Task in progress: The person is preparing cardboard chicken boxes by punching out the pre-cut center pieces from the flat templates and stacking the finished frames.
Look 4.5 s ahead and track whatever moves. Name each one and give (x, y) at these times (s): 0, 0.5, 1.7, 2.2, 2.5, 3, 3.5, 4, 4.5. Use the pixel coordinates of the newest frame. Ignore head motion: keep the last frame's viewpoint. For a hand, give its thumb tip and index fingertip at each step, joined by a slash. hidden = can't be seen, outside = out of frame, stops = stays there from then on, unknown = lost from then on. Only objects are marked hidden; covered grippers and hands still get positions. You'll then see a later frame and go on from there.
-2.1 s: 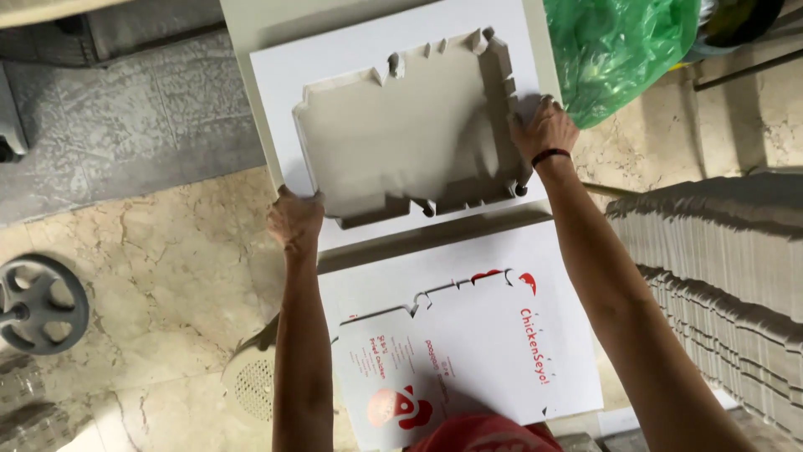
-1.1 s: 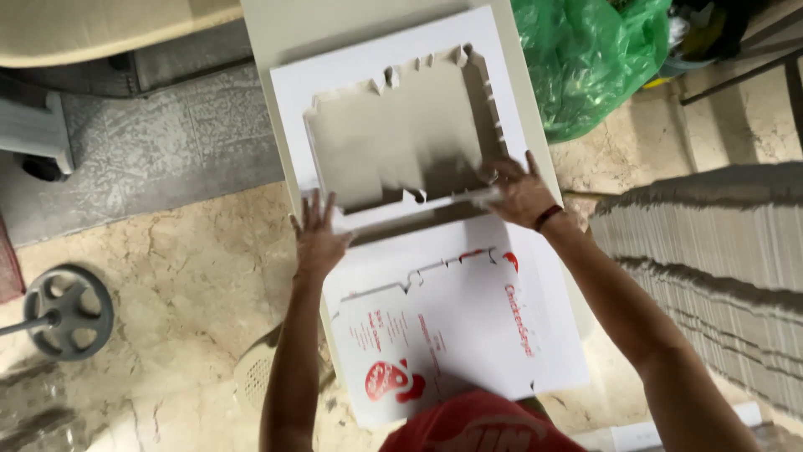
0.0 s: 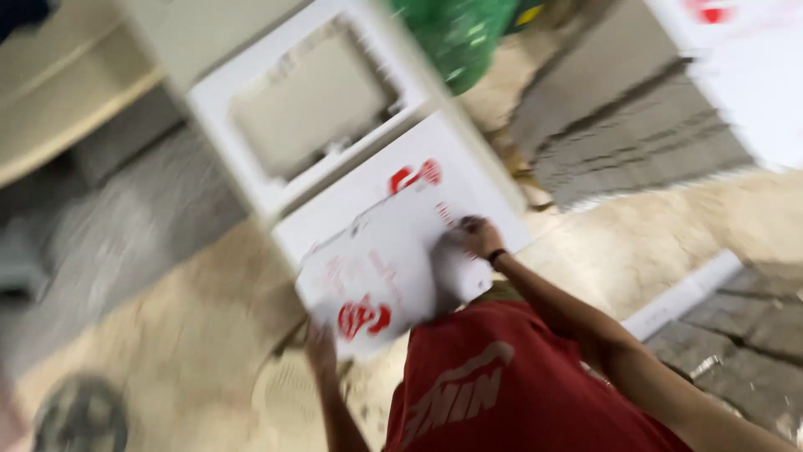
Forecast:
printed ChickenSeyo box blank: (395, 270) (433, 224) (768, 18) (789, 0) (755, 25) (685, 53) stops
white cardboard cut-out frame: (383, 201) (383, 201) (383, 201) (383, 201) (383, 201) (389, 231) (402, 232) stops
printed ChickenSeyo box blank: (404, 182) (404, 182) (404, 182) (404, 182) (404, 182) (395, 225) (395, 233) stops
left hand: (318, 326)/(309, 316) (350, 233)/(336, 209) outside outside outside (400, 232)/(372, 225) (308, 239)/(283, 221) (299, 236)/(287, 215) (300, 233)/(284, 213)
right hand: (450, 236)/(456, 224) (537, 204)/(534, 205) outside outside outside (633, 228)/(625, 231) (512, 229)/(519, 224) stops

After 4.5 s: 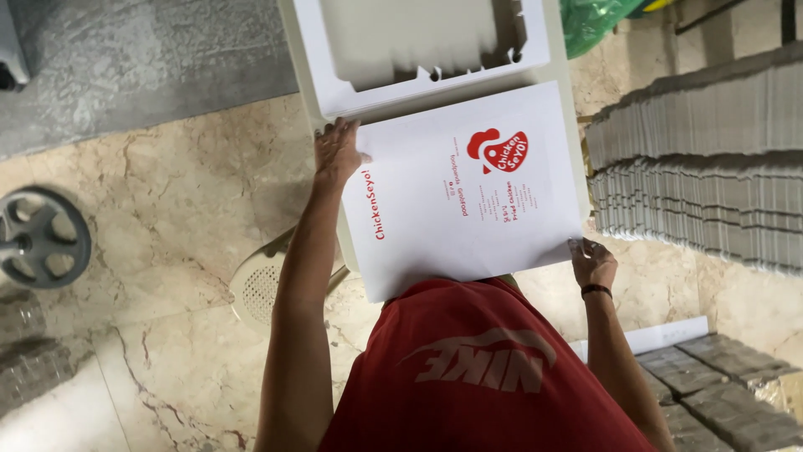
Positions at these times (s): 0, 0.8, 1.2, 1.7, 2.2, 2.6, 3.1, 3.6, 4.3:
white cardboard cut-out frame: (460, 188) (462, 192) (459, 190) (459, 187) (460, 205) (469, 218) (464, 212) (477, 211) (477, 208)
printed ChickenSeyo box blank: (460, 188) (467, 192) (465, 189) (465, 184) (465, 204) (479, 219) (481, 215) (500, 209) (492, 194)
left hand: (368, 150)/(360, 121) (383, 132)/(385, 123) (431, 121)/(433, 108) (450, 114)/(457, 101) (426, 144)/(428, 115) (370, 269)/(347, 256) (535, 235)/(515, 187) (531, 224)/(543, 172) (523, 220)/(539, 167)
right hand: (575, 245)/(582, 239) (574, 248)/(579, 242) (576, 246)/(581, 240) (576, 245)/(583, 236) (561, 253)/(556, 259) (550, 254)/(541, 259) (550, 259)/(555, 254) (575, 204)/(567, 210) (559, 137)/(565, 151)

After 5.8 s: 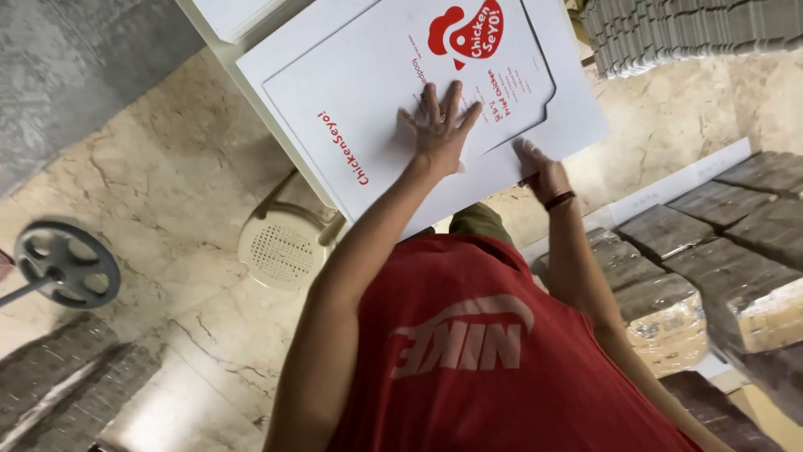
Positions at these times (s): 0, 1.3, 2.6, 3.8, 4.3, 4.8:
white cardboard cut-out frame: (420, 98) (440, 86) (439, 98) (438, 115) (436, 109) (457, 103)
printed ChickenSeyo box blank: (417, 94) (427, 81) (422, 97) (422, 110) (425, 106) (448, 103)
left hand: (464, 171)/(479, 99) (453, 159)/(480, 100) (411, 170)/(452, 125) (394, 196)/(427, 145) (387, 182)/(424, 129) (409, 109)/(380, 54)
right hand: (525, 144)/(519, 144) (479, 164)/(491, 191) (470, 166)/(483, 181) (432, 209)/(427, 212) (428, 216)/(426, 213) (446, 227)/(452, 216)

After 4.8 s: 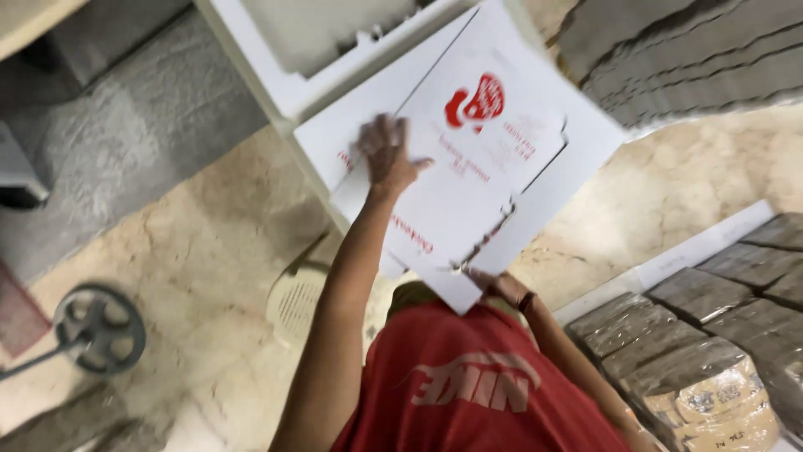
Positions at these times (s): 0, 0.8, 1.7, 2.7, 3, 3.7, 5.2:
white cardboard cut-out frame: (474, 163) (456, 145) (449, 176) (438, 169) (436, 166) (433, 161) (433, 160)
printed ChickenSeyo box blank: (467, 163) (445, 145) (452, 180) (443, 176) (441, 173) (436, 166) (437, 163)
left hand: (433, 169)/(409, 127) (373, 159)/(368, 146) (388, 284)/(387, 287) (532, 165)/(524, 122) (526, 162)/(527, 123) (543, 169)/(521, 125) (540, 162)/(518, 114)
right hand: (469, 272)/(475, 266) (535, 214)/(532, 202) (578, 169)/(580, 172) (530, 121)/(555, 119) (541, 121)/(557, 126) (533, 147)/(551, 136) (546, 146)/(569, 148)

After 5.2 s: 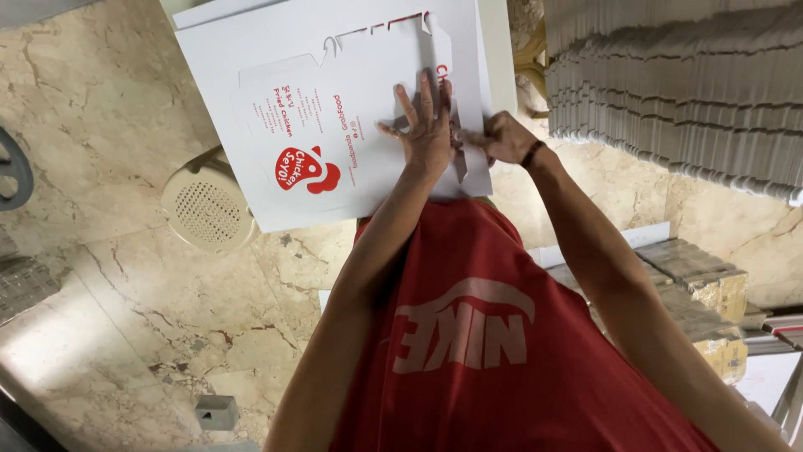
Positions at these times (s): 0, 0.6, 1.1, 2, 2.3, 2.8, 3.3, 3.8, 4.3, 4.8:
white cardboard cut-out frame: (339, 107) (352, 102) (357, 97) (352, 91) (340, 89) (346, 98) (342, 98) (349, 102) stops
printed ChickenSeyo box blank: (345, 110) (355, 107) (359, 102) (356, 100) (348, 96) (353, 105) (354, 104) (358, 107) stops
left hand: (455, 146)/(449, 84) (458, 175)/(452, 110) (460, 161)/(461, 90) (437, 158)/(459, 102) (437, 157)/(459, 98) (416, 158)/(451, 111) (408, 176)/(433, 116) (387, 175)/(406, 126) (388, 184)/(396, 121) (375, 186)/(379, 126)
right hand: (461, 133)/(483, 144) (471, 175)/(469, 188) (481, 160)/(478, 185) (460, 167)/(469, 192) (456, 166)/(466, 188) (455, 169)/(447, 185) (428, 174)/(427, 197) (427, 174)/(415, 198) (398, 186)/(392, 194) (386, 184)/(383, 194)

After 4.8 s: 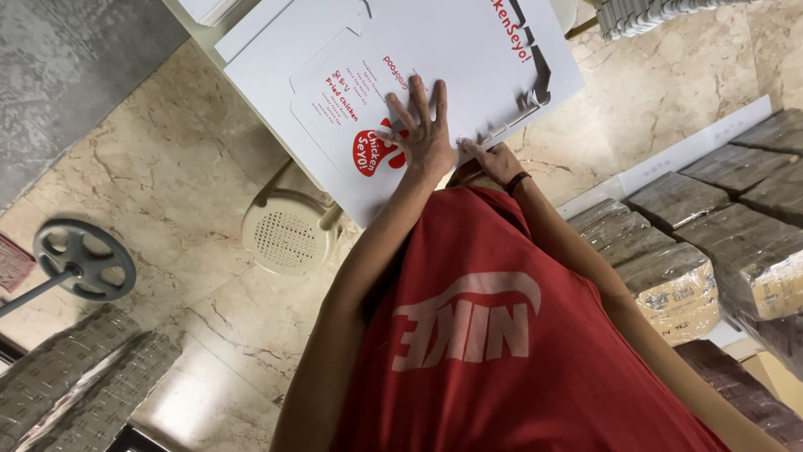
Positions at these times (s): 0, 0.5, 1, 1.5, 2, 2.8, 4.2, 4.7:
white cardboard cut-out frame: (404, 73) (403, 81) (408, 67) (411, 54) (404, 66) (420, 60) outside outside
left hand: (448, 148)/(438, 81) (445, 142)/(439, 76) (436, 142)/(444, 74) (364, 170)/(311, 156) (371, 178)/(333, 188) (359, 179)/(326, 189) outside outside
right hand: (461, 140)/(459, 153) (459, 140)/(456, 176) (457, 140)/(468, 159) (514, 83)/(518, 77) (526, 37)/(553, 14) (525, 5)/outside outside outside

